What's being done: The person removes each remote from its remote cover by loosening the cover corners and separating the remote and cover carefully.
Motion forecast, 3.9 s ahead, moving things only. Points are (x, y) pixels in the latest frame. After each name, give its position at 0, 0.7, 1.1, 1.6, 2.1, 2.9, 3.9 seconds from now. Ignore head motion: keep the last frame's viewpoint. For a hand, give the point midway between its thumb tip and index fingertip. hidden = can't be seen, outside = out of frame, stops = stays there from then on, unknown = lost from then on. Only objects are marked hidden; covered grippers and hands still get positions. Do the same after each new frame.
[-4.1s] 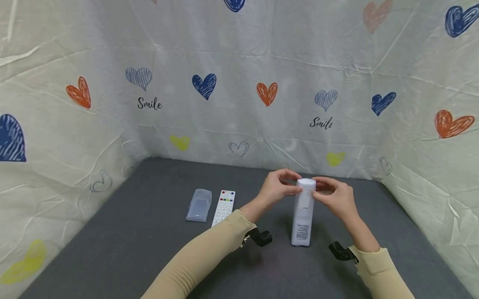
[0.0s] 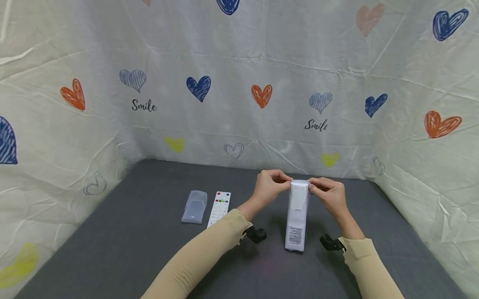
left hand: (277, 181) (277, 174) (276, 178) (278, 179) (277, 182) (275, 188) (272, 201)
right hand: (293, 182) (294, 178) (295, 181) (294, 182) (294, 184) (293, 191) (292, 204)

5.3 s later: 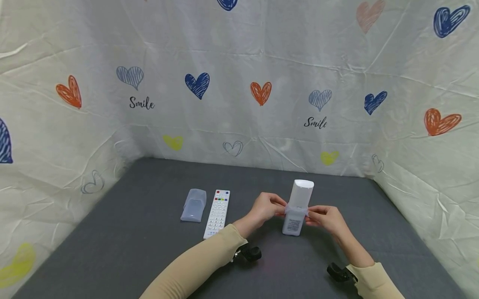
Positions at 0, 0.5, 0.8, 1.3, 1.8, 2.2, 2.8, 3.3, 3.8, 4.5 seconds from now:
left hand: (271, 206) (271, 208) (271, 210) (270, 211) (270, 213) (270, 214) (269, 216) stops
right hand: (291, 209) (290, 211) (289, 213) (289, 215) (289, 217) (288, 217) (288, 220) stops

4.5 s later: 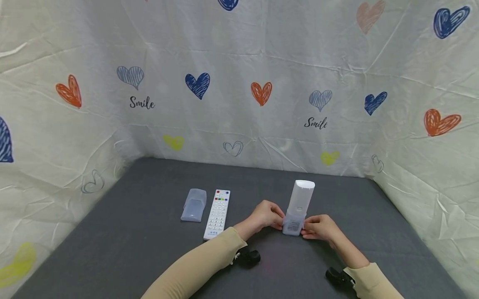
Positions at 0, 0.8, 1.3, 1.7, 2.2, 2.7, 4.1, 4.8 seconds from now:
right hand: (286, 223) (293, 202) (293, 188) (290, 185) (289, 188) (292, 185) (298, 182) (299, 180)

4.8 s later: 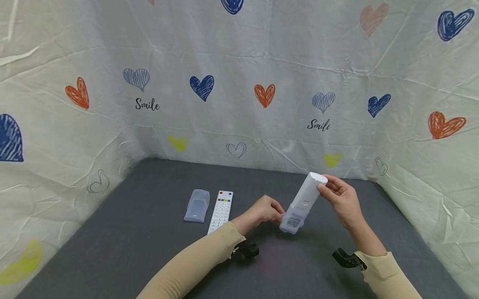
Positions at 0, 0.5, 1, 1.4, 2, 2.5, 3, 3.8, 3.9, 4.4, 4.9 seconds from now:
white remote control: (303, 203) (303, 201) (303, 201) (304, 200) (305, 198) (306, 199) (305, 204) (304, 209) (304, 210) (301, 213) (299, 216)
translucent silicone remote cover: (293, 221) (292, 219) (291, 218) (291, 217) (289, 213) (287, 209) (284, 209) (281, 202) (281, 201) (281, 200) (280, 197)
left hand: (267, 216) (265, 216) (264, 215) (265, 212) (264, 206) (262, 201) (260, 200) (259, 193) (258, 192) (258, 190) (256, 187)
right hand: (302, 181) (302, 179) (303, 179) (306, 181) (309, 183) (314, 187) (313, 195) (314, 205) (311, 206) (304, 212) (300, 220)

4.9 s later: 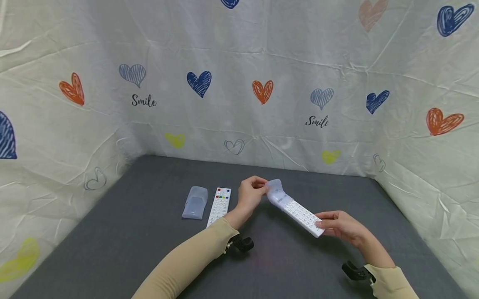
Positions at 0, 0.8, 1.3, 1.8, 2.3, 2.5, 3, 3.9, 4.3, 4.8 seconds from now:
white remote control: (297, 213) (296, 212) (296, 212) (297, 213) (299, 215) (300, 215) (302, 215) (303, 218) (305, 218) (307, 219)
right hand: (298, 217) (296, 219) (296, 219) (297, 220) (299, 222) (299, 223) (301, 224) (303, 226) (304, 227) (306, 229)

